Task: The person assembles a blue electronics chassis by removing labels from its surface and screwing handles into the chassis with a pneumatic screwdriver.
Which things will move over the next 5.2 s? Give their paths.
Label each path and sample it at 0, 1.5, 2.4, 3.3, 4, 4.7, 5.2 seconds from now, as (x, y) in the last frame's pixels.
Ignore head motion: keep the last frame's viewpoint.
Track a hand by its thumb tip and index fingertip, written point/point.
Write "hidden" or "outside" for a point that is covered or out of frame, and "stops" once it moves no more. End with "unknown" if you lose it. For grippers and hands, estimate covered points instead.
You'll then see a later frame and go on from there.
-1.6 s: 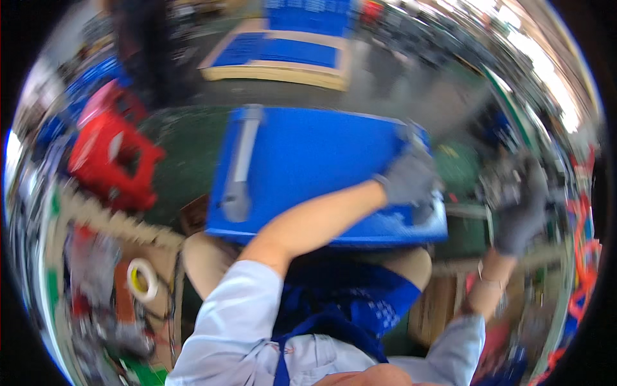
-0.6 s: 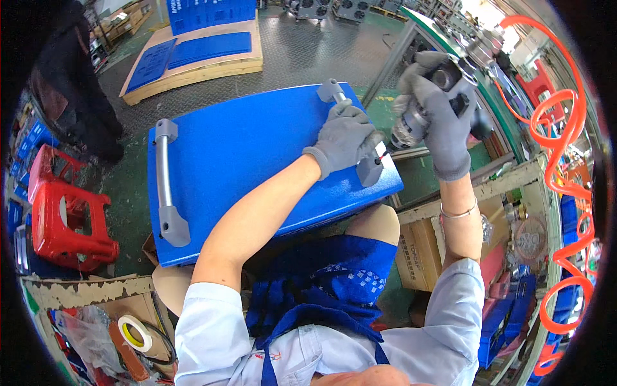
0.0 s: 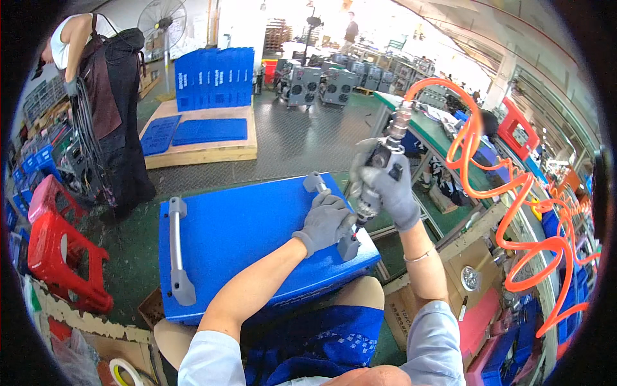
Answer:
pneumatic screwdriver with orange hose: (379, 174) (382, 169) (390, 171) (374, 165) (397, 173) (377, 167) (381, 165)
right hand: (367, 173)/(362, 156) (364, 166)/(365, 144) (372, 168)/(378, 144) (360, 165)/(355, 143) (382, 165)/(385, 144) (357, 176)/(357, 151) (365, 179)/(360, 156)

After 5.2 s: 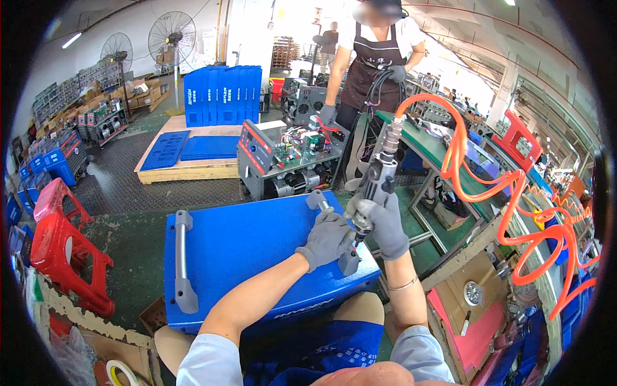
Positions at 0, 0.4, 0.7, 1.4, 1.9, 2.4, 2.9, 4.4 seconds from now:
pneumatic screwdriver with orange hose: (376, 187) (378, 192) (369, 179) (385, 194) (391, 195) (388, 192) (429, 201) (402, 219)
right hand: (361, 202)/(356, 179) (362, 200)/(364, 175) (351, 187)/(351, 177) (369, 197)/(369, 174) (375, 190)/(376, 173) (368, 194)/(371, 171) (411, 194)/(416, 167) (417, 237)/(408, 207)

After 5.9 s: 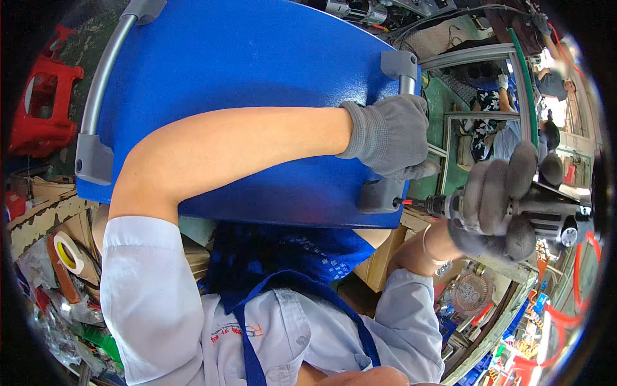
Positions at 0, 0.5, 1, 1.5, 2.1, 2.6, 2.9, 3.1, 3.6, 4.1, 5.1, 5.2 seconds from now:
pneumatic screwdriver with orange hose: (511, 210) (511, 232) (507, 256) (513, 214) (519, 213) (518, 222) (514, 226) (519, 211) (581, 154) (499, 26) (491, 30) (488, 30)
silver handle with gray ends: (401, 130) (399, 127) (395, 121) (390, 119) (393, 120) (394, 120) (394, 121) (395, 119) (391, 121) (388, 116) (394, 119) (401, 129)
left hand: (430, 174)/(392, 150) (429, 167)/(385, 139) (429, 157)/(383, 132) (423, 154)/(381, 132) (425, 155)/(384, 130) (427, 155)/(387, 130) (421, 151)/(384, 133) (425, 151)/(388, 130) (414, 151)/(378, 134) (415, 153)/(379, 138) (400, 167)/(383, 144) (398, 174)/(381, 153)
right hand: (521, 241)/(562, 165) (528, 230)/(557, 167) (516, 244)/(567, 186) (521, 209)/(560, 141) (523, 198)/(557, 130) (524, 196)/(546, 144) (518, 182)/(556, 161) (520, 173)/(548, 148) unknown

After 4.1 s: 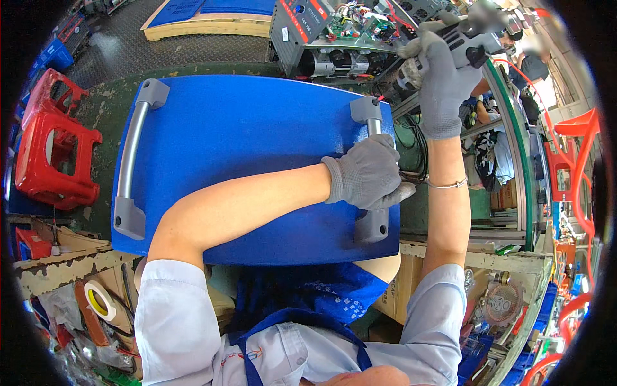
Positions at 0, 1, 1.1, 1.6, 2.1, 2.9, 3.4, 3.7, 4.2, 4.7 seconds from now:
pneumatic screwdriver with orange hose: (443, 56) (443, 58) (439, 62) (453, 39) (465, 41) (436, 28) (435, 27) (445, 37) (552, 115) (537, 217)
silver handle with gray ends: (375, 166) (383, 166) (391, 173) (367, 160) (369, 153) (370, 153) (369, 149) (370, 154) (368, 159) (361, 157)
left hand: (404, 192)/(371, 186) (394, 207)/(377, 190) (393, 213)/(376, 198) (393, 197)/(384, 179) (365, 127)/(340, 127) (378, 134)/(372, 148) (378, 131)/(372, 145) (378, 135)/(374, 149) (381, 146)/(382, 183) (373, 140)/(373, 178)
right hand: (433, 34)/(438, 24) (459, 50)/(444, 31) (462, 46)/(434, 21) (455, 51)/(461, 27) (457, 51)/(467, 33) (419, 34)/(436, 23) (411, 35)/(431, 19) (417, 41)/(430, 26) (563, 126)/(556, 98) (520, 225)/(536, 196)

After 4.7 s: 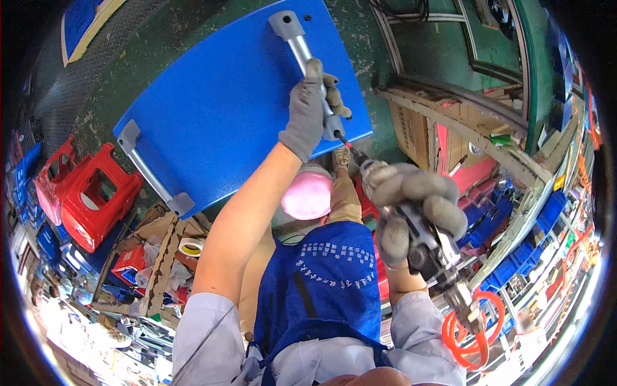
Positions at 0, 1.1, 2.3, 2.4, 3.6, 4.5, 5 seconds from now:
pneumatic screwdriver with orange hose: (416, 230) (409, 178) outside outside outside (381, 365) outside
silver handle with gray ends: (310, 75) (308, 75) (291, 65) (290, 64) (292, 75) (158, 336) (174, 347)
left hand: (313, 61)/(333, 83) (322, 60)/(339, 84) (311, 70)/(329, 95) (311, 69)/(329, 96) (318, 77)/(330, 99) (174, 328)/(176, 315) (193, 346)/(195, 348)
right hand: (390, 229)/(438, 202) (377, 160)/(419, 137) outside outside outside (320, 361)/(291, 307) (156, 384)/outside

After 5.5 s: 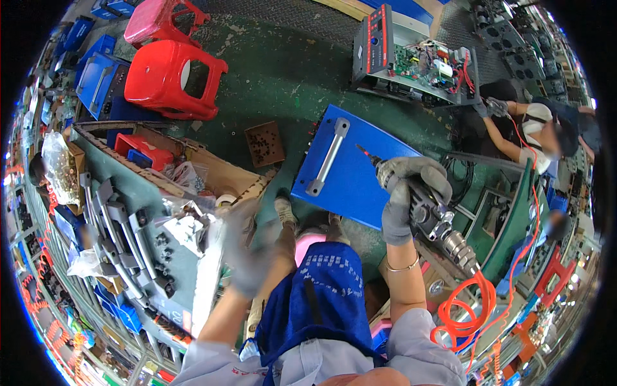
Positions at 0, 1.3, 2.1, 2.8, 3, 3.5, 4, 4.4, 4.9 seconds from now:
pneumatic screwdriver with orange hose: (422, 205) (375, 121) (369, 122) (382, 141) (384, 184) (343, 218) (319, 228) (336, 211) (321, 228)
left hand: (264, 226)/(241, 206) (350, 143)/(337, 147) (349, 143)/(337, 146) (340, 157)/(330, 157) (328, 157)/(333, 162) (333, 161)/(336, 165) stops
right hand: (396, 187)/(430, 173) (358, 111)/(362, 103) (348, 112)/(359, 100) (362, 128)/(373, 113) (361, 169)/(376, 152) (321, 206)/(337, 196) (303, 216)/(310, 210) (318, 195)/(333, 189) (307, 216)/(319, 214)

